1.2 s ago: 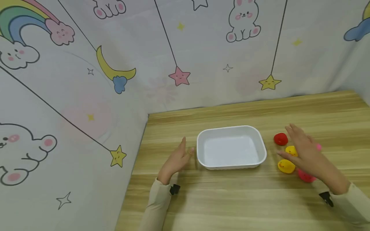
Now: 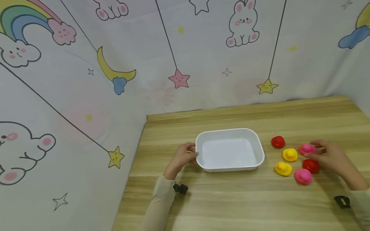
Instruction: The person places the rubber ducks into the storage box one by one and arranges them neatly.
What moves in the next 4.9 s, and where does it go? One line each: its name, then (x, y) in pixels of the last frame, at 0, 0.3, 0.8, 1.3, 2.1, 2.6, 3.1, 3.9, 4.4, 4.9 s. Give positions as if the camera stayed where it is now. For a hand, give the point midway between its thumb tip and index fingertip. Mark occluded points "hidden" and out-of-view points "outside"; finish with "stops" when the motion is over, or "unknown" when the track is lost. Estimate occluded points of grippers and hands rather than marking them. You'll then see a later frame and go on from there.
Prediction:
pink rubber duck: (308, 150) (307, 149) (307, 148) (308, 138) (294, 131) (270, 129) (247, 126) (223, 125) (212, 128) (208, 133)
right hand: (302, 149) (299, 149) (299, 147) (303, 136) (288, 131) (266, 128) (244, 124) (219, 125) (210, 129) (205, 134)

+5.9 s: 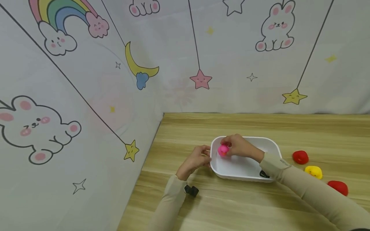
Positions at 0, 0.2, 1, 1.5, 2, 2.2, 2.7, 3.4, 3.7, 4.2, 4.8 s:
right hand: (220, 150) (220, 151) (221, 153) (222, 148) (241, 133) (248, 131) (263, 131) (288, 141) (294, 146) (297, 153) (297, 152)

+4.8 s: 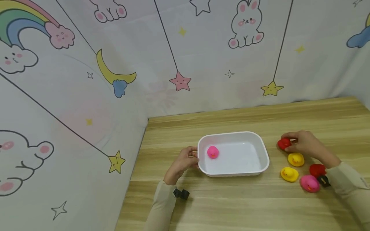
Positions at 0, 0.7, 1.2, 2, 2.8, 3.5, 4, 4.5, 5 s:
red rubber duck: (284, 143) (282, 138) (276, 130) (258, 123) (237, 132) (226, 139) (225, 140) (225, 143) (227, 146)
right hand: (278, 143) (276, 138) (270, 130) (253, 124) (232, 132) (221, 138) (219, 140) (218, 144) (223, 148)

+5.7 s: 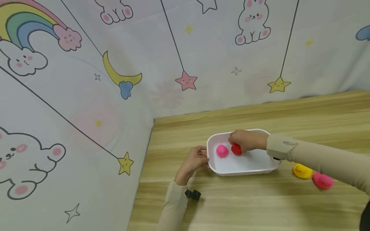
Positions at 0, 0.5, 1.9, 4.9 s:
red rubber duck: (334, 175) (334, 175) (334, 175) (337, 153)
right hand: (233, 149) (232, 150) (252, 138) (327, 153)

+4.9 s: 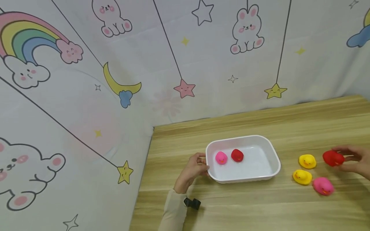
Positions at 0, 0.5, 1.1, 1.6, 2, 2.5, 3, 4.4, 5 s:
red rubber duck: (333, 158) (327, 153) (315, 147) (296, 141) (281, 141) (266, 142) (255, 146) (254, 153) (254, 154)
right hand: (324, 157) (318, 153) (308, 146) (290, 141) (275, 141) (260, 144) (249, 147) (249, 155) (252, 151)

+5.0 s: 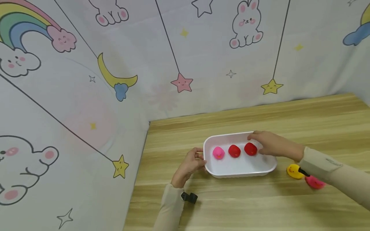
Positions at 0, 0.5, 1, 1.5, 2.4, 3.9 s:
yellow rubber duck: (301, 156) (301, 156) (301, 156) (302, 155) (301, 149) (275, 136)
right hand: (248, 146) (258, 137) (278, 139) (290, 152) (291, 150) (268, 137)

